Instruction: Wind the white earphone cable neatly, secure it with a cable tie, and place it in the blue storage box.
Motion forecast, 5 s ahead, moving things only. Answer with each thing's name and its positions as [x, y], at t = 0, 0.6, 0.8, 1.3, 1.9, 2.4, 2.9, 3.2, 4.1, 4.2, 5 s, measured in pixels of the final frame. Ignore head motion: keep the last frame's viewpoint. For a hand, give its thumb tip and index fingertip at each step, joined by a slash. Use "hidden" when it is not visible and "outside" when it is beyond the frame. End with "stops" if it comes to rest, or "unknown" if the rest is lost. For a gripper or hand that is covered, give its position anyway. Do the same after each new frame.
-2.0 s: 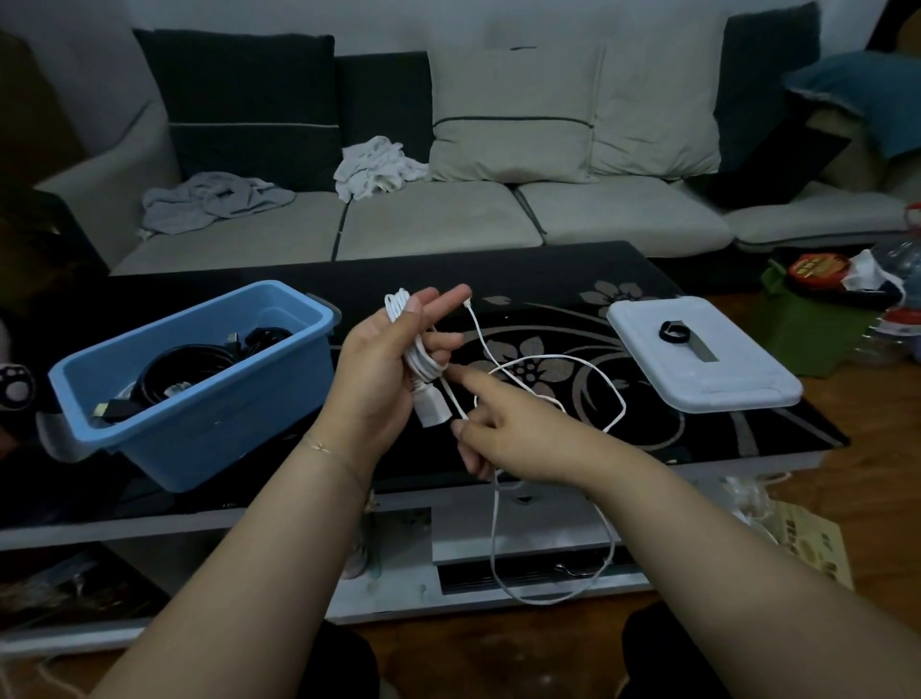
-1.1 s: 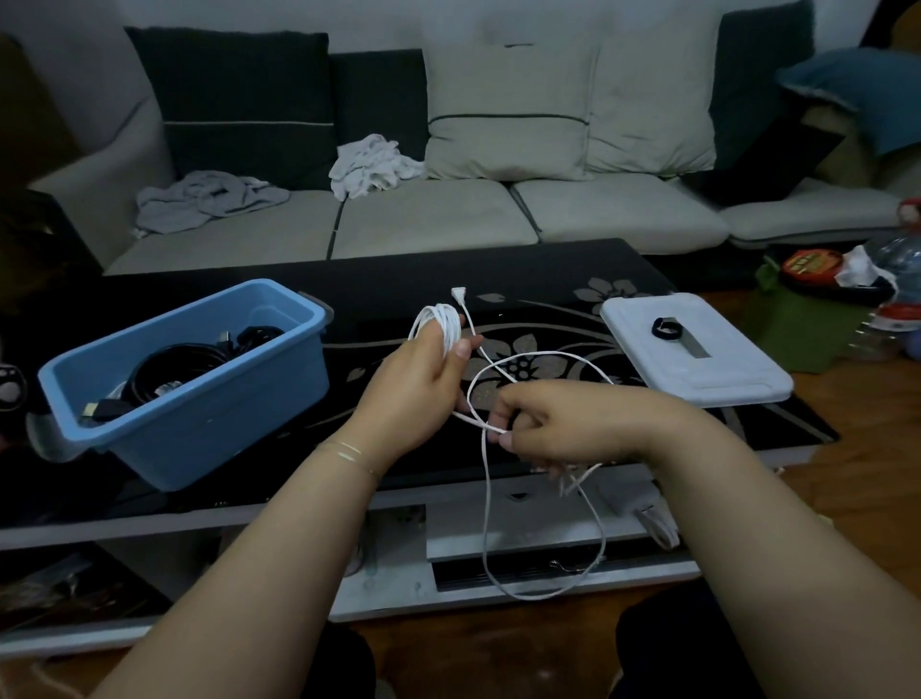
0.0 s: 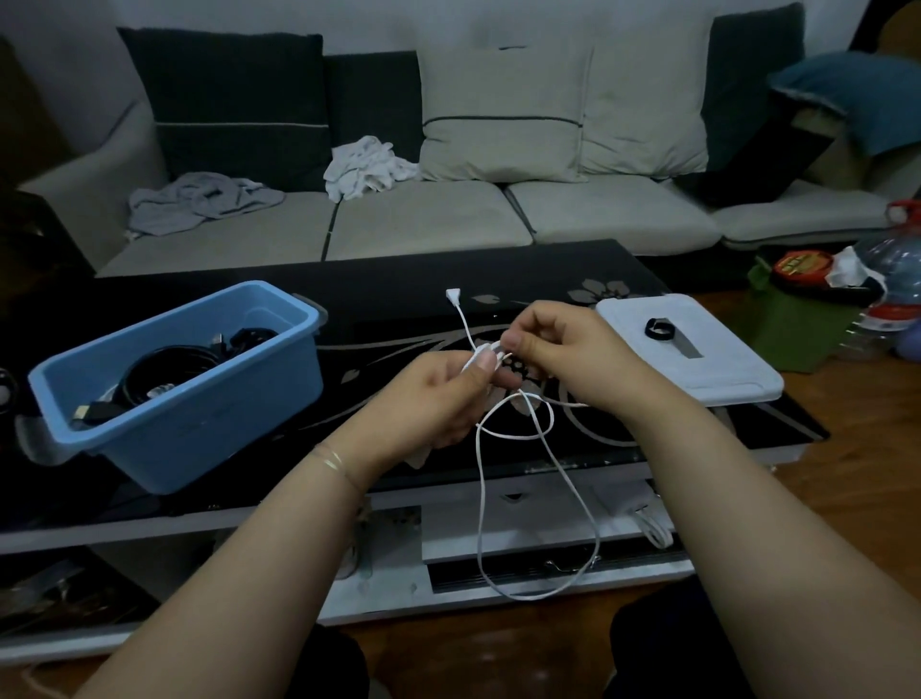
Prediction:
white cable: [485, 359] [402, 340] [385, 346] [409, 355] [481, 346] [507, 374] [406, 342] [385, 349] [447, 328] [468, 330] [476, 345]
left hand: [493, 347]/[518, 382] [359, 288]/[415, 285] [347, 295]/[389, 287] [386, 279]/[421, 294] [499, 344]/[485, 399] [504, 353]/[528, 391] [395, 293]/[459, 295] [372, 300]/[415, 295] [479, 327]/[506, 362] [495, 341]/[510, 368] [464, 307]/[529, 335]
right hand: [497, 336]/[507, 348] [445, 371]/[442, 399] [417, 402]/[418, 408] [416, 408]/[430, 419] [486, 363]/[510, 378] [508, 333]/[519, 339] [472, 358]/[462, 373] [425, 408]/[418, 400] [479, 340]/[479, 364] [487, 329]/[489, 352] [501, 290]/[510, 324]

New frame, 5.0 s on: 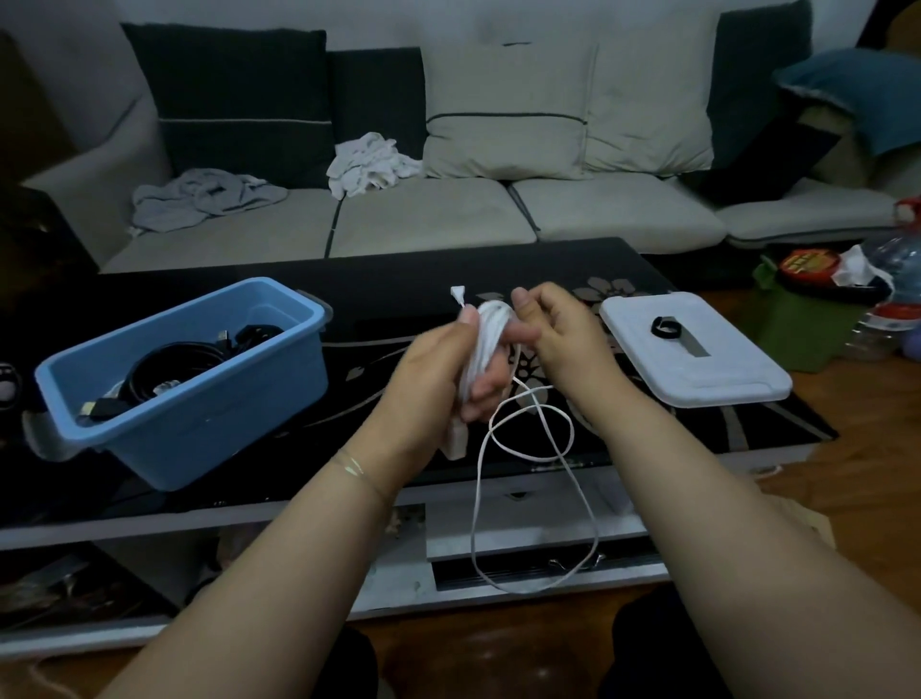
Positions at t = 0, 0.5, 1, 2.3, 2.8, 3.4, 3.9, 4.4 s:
white cable: [484, 343] [387, 333] [409, 321] [499, 360] [449, 346] [422, 336] [443, 320] [502, 366]
left hand: [473, 304]/[537, 333] [350, 281]/[408, 279] [383, 264]/[422, 284] [494, 321]/[539, 346] [428, 294]/[494, 309] [393, 292]/[432, 284] [483, 327]/[468, 327] [533, 383]/[535, 373]
right hand: [509, 288]/[518, 321] [431, 378]/[440, 380] [425, 391]/[422, 384] [525, 284]/[517, 315] [472, 332]/[448, 337] [449, 411]/[440, 405] [458, 398]/[459, 399] [533, 312]/[537, 334]

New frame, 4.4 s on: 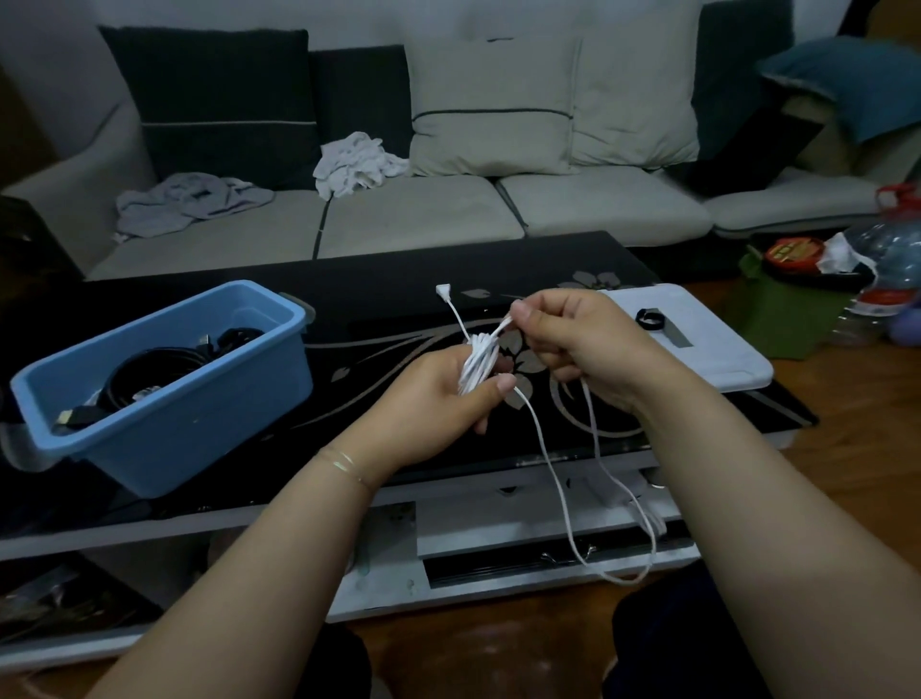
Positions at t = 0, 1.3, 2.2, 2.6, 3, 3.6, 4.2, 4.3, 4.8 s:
white cable: [479, 362] [392, 336] [440, 327] [478, 368] [487, 378] [422, 327] [398, 332] [401, 332] [442, 343]
left hand: [510, 378]/[513, 368] [367, 283]/[434, 294] [478, 337]/[472, 348] [511, 389]/[493, 393] [506, 398]/[515, 403] [417, 283]/[477, 307] [372, 271]/[420, 290] [382, 262]/[424, 289] [465, 321]/[478, 365]
right hand: [508, 307]/[512, 329] [429, 392]/[439, 399] [445, 412]/[453, 438] [494, 345]/[497, 351] [495, 336]/[508, 330] [453, 353]/[452, 380] [407, 413]/[417, 431] [409, 408]/[425, 428] [471, 326]/[498, 349]

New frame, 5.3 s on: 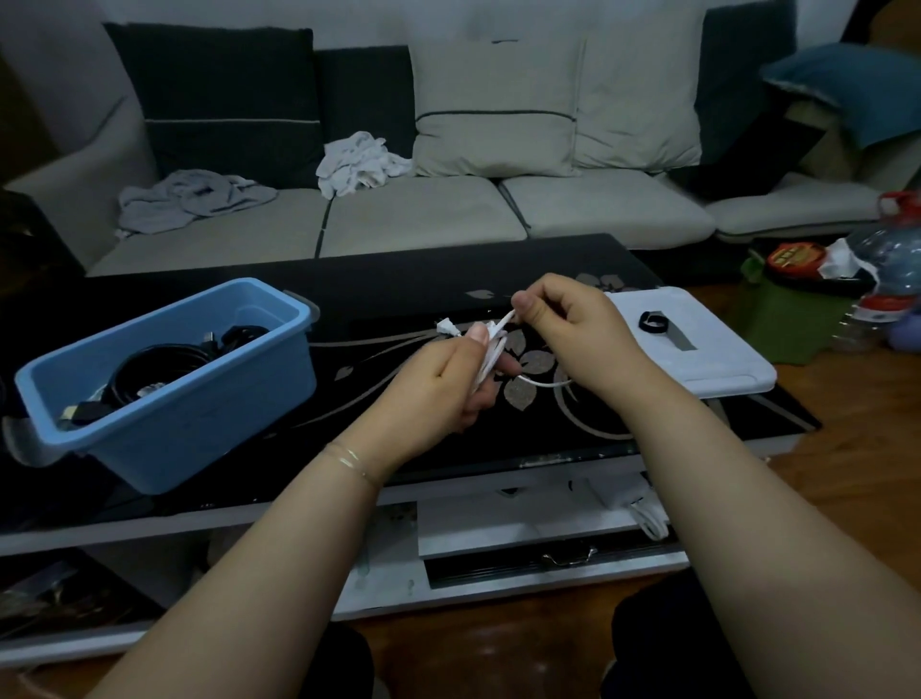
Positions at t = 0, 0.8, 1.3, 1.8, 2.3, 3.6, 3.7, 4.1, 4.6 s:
white cable: [489, 357] [395, 322] [388, 286] [448, 342] [455, 329] [451, 383] [451, 388] [445, 400] [476, 400]
left hand: [480, 321]/[512, 371] [365, 268]/[437, 280] [409, 280]/[443, 302] [496, 355]/[464, 369] [490, 338]/[481, 357] [445, 307]/[495, 402] [433, 301]/[479, 418] [437, 301]/[465, 429] [459, 301]/[499, 370]
right hand: [509, 291]/[517, 318] [426, 385]/[427, 378] [401, 398]/[402, 388] [462, 342]/[485, 350] [491, 306]/[512, 327] [453, 380]/[487, 341] [451, 382]/[478, 323] [437, 359]/[465, 382] [449, 323]/[490, 347]

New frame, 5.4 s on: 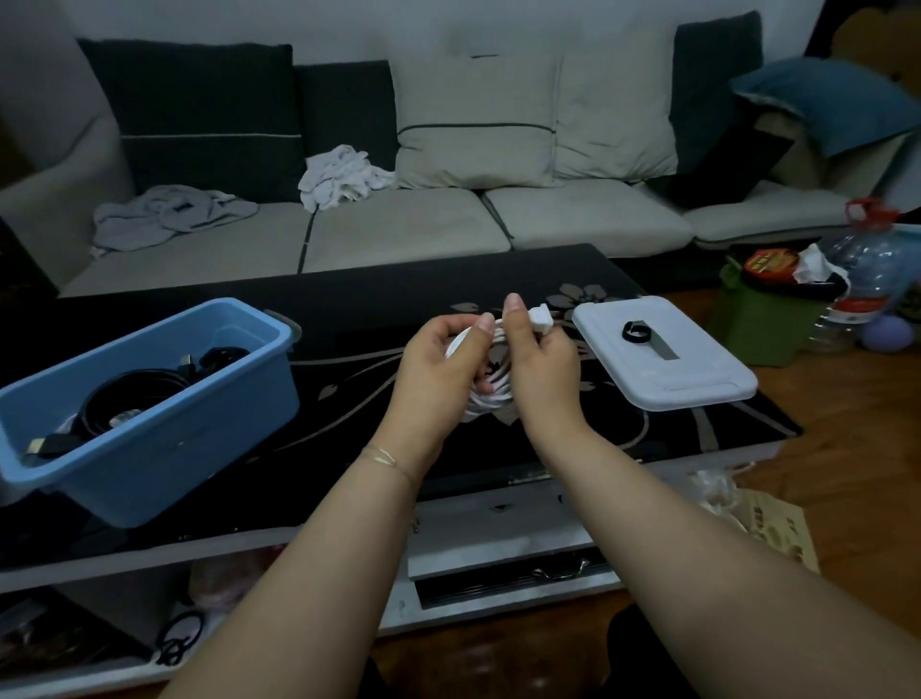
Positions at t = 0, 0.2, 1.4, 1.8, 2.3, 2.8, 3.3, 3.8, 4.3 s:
white cable: [489, 373] [498, 363] [486, 366] [477, 401] [461, 392] [468, 402] [471, 399] [464, 388] [463, 393]
black cable tie: [636, 331] [636, 331] [499, 308] [478, 357] [461, 348] [465, 393] [460, 395] [451, 394] [442, 393]
left hand: [486, 319]/[489, 325] [494, 318]/[489, 336] [485, 319]/[500, 322] [468, 323]/[478, 371] [460, 328]/[463, 371] [463, 342]/[460, 378] [455, 337]/[471, 360] [447, 335]/[427, 350] [442, 336]/[424, 363]
right hand: [509, 297]/[500, 339] [528, 286]/[506, 334] [502, 319]/[489, 313] [485, 342]/[483, 335] [464, 350]/[477, 351] [462, 370]/[488, 311] [475, 338]/[425, 365] [475, 344]/[435, 358] [460, 382]/[437, 353]

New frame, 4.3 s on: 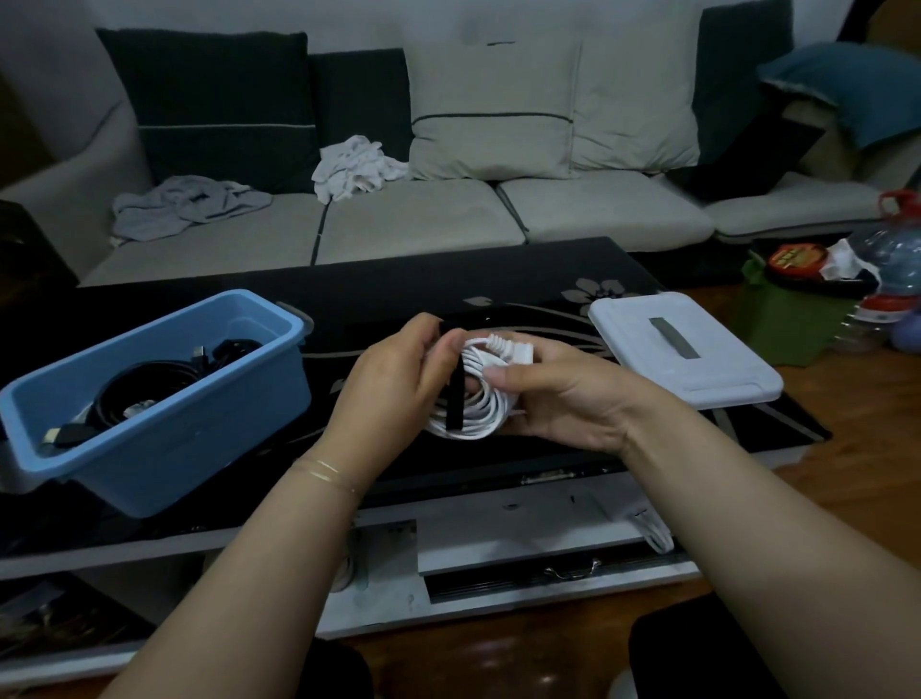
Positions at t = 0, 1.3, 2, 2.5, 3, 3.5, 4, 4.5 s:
white cable: [478, 392] [472, 394] [512, 398] [522, 415] [534, 417] [516, 438] [509, 429] [495, 454]
black cable tie: [456, 392] [471, 378] [498, 379] [509, 390] [518, 393] [510, 398] [494, 393] [472, 414]
left hand: [457, 333]/[438, 360] [462, 341]/[493, 361] [509, 387]/[506, 377] [525, 399]/[521, 394] [535, 399]/[534, 396] [511, 399]/[520, 412] [505, 404]/[485, 403] [486, 434]/[491, 429]
right hand: [475, 380]/[451, 350] [484, 369]/[509, 262] [487, 354]/[501, 396] [485, 360]/[517, 395] [501, 377]/[502, 385] [494, 377]/[509, 385] [489, 374]/[495, 378] [486, 408]/[485, 402]

